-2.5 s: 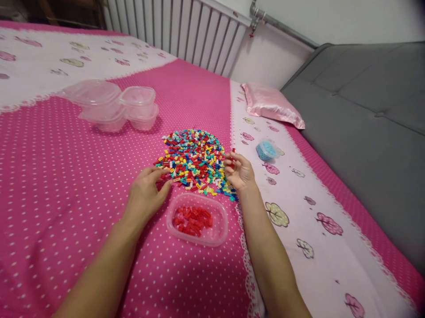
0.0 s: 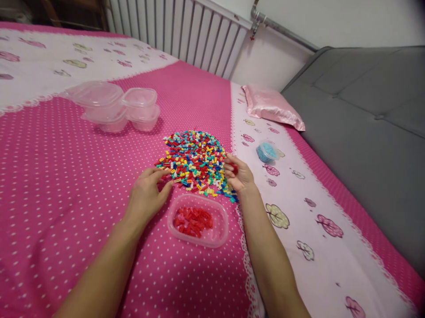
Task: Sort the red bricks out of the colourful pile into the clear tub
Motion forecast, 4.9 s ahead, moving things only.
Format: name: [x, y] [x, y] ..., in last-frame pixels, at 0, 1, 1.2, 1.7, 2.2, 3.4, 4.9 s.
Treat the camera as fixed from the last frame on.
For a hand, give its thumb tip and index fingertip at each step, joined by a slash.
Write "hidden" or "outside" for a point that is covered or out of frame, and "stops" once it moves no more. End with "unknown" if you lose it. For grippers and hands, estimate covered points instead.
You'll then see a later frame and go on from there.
small bunch of red bricks: [234, 169] hidden hidden hidden hidden [217, 176] hidden
right hand: [226, 157]/[229, 157] [216, 172]/[213, 168] [217, 174]/[213, 170] [216, 176]/[214, 175] [214, 172]/[214, 171] [213, 185]/[212, 181] [190, 206]/[180, 216]

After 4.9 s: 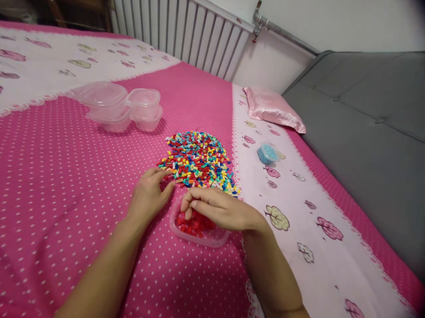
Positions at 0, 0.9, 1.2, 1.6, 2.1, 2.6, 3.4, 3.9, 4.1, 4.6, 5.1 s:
left hand: [173, 180]/[173, 174] [169, 178]/[168, 171] [164, 189]/[156, 174] [162, 221]/[145, 195] unknown
right hand: [193, 206]/[183, 216] [233, 177]/[239, 167] [258, 223]/[267, 211] [262, 232]/[270, 219] [264, 230]/[269, 219] [264, 230]/[268, 220] [242, 188]/[245, 178] [223, 161]/[219, 158] [221, 157]/[217, 154] [213, 186]/[203, 184] [212, 186]/[206, 188]

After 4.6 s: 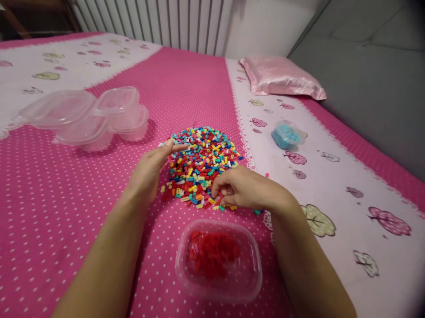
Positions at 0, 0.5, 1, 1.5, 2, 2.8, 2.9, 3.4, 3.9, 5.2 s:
handful of red bricks: hidden hidden [207, 172] [181, 160] [178, 158] [191, 167] [195, 170] [197, 169] [178, 159] [196, 166]
left hand: [171, 141]/[186, 147] [154, 138]/[186, 141] [174, 144]/[211, 155] [150, 140]/[185, 144] [143, 140]/[178, 140] [163, 141]/[197, 148] [169, 143]/[204, 152] [172, 144]/[205, 155] [149, 142]/[183, 144] [168, 143]/[205, 152]
right hand: [228, 199]/[215, 199] [226, 198]/[220, 201] [216, 173]/[211, 173] [222, 166]/[217, 161] [219, 177]/[214, 173] [216, 162]/[213, 159] [213, 161]/[208, 158] [217, 154]/[210, 147] [215, 171]/[208, 167] [207, 161]/[200, 158]

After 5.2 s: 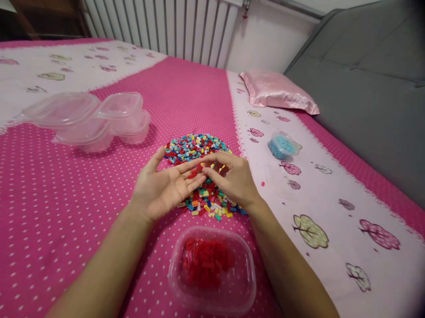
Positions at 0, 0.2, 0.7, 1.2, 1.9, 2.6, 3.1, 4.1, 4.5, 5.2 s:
handful of red bricks: [195, 172] [195, 172] [175, 163] [176, 163] [176, 163] [195, 173] [195, 173] [176, 164] [192, 173] [194, 174]
left hand: [169, 149]/[204, 159] [168, 148]/[202, 159] [143, 147]/[177, 148] [146, 148]/[177, 148] [146, 147]/[178, 148] [167, 146]/[203, 158] [169, 148]/[204, 160] [150, 148]/[180, 150] [170, 151]/[199, 160] [173, 151]/[204, 161]
right hand: [206, 168]/[200, 164] [211, 165]/[204, 157] [207, 188]/[202, 183] [205, 185]/[199, 181] [212, 177]/[206, 175] [215, 161]/[212, 158] [212, 161]/[207, 155] [207, 177]/[204, 176] [208, 166]/[202, 165] [208, 164]/[202, 162]

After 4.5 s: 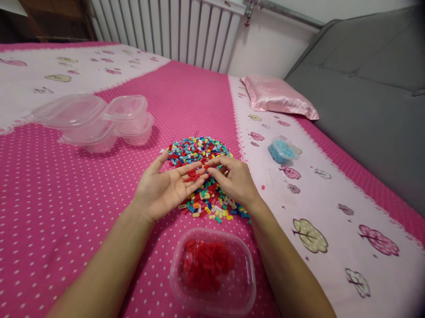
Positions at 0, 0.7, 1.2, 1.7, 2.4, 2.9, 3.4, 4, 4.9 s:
handful of red bricks: [195, 175] [197, 176] [185, 166] [185, 166] [198, 174] [176, 163] [179, 164] [192, 170] [184, 164]
left hand: [174, 153]/[202, 163] [177, 153]/[206, 164] [155, 148]/[188, 154] [156, 147]/[188, 153] [172, 150]/[206, 162] [148, 150]/[177, 150] [151, 149]/[181, 150] [166, 149]/[199, 157] [155, 149]/[185, 151]
right hand: [210, 169]/[205, 167] [210, 167]/[205, 165] [218, 187]/[214, 184] [215, 186]/[213, 184] [210, 173]/[204, 166] [214, 170]/[210, 166] [212, 175]/[209, 175] [212, 164]/[210, 163] [211, 168]/[207, 165]

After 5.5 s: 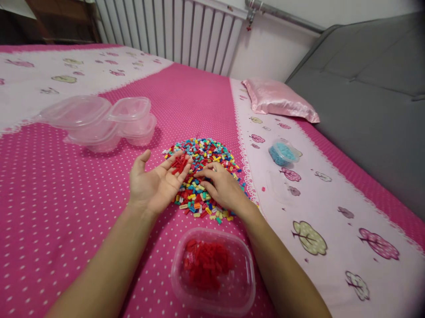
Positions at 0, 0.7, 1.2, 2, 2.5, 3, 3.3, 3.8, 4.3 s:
handful of red bricks: [180, 163] [186, 166] [198, 174] [185, 167] [185, 167] [193, 176] [196, 176] [195, 178] [186, 174]
left hand: [153, 151]/[179, 151] [159, 151]/[187, 154] [172, 151]/[205, 163] [155, 149]/[187, 154] [155, 150]/[187, 154] [172, 153]/[200, 161] [177, 155]/[205, 164] [175, 155]/[203, 163] [185, 165]/[196, 163]
right hand: [202, 182]/[194, 176] [207, 172]/[208, 170] [209, 167]/[207, 163] [207, 175]/[204, 170] [207, 175]/[205, 174] [211, 166]/[210, 165] [210, 170]/[205, 168] [212, 168]/[205, 168] [228, 160]/[222, 158]

